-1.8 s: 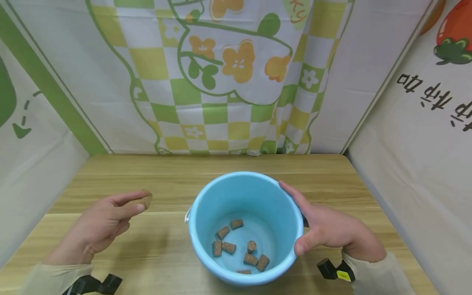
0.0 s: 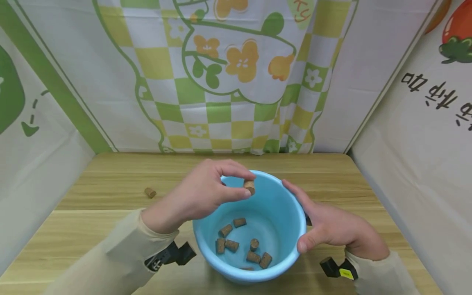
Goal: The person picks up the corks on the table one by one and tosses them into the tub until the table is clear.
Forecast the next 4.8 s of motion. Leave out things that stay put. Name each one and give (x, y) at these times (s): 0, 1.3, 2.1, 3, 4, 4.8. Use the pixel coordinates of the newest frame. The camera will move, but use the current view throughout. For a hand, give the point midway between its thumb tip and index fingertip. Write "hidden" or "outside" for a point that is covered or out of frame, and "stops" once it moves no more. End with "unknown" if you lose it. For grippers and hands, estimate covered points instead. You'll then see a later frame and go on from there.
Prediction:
brown cork: (249, 188) (270, 239) stops
left hand: (247, 184) (205, 164) (129, 166) (125, 190) (149, 181) (150, 188)

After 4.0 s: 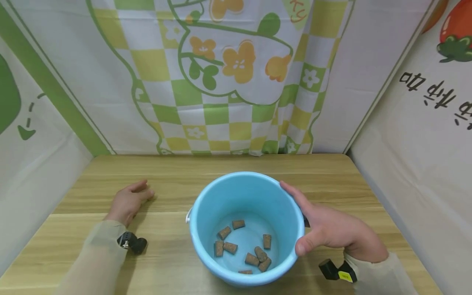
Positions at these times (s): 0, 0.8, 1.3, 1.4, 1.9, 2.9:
brown cork: (150, 195) (149, 196) (147, 192) (148, 189) (165, 169) hidden
left hand: (147, 183) (148, 191) (146, 187) (147, 185) (164, 166) unknown

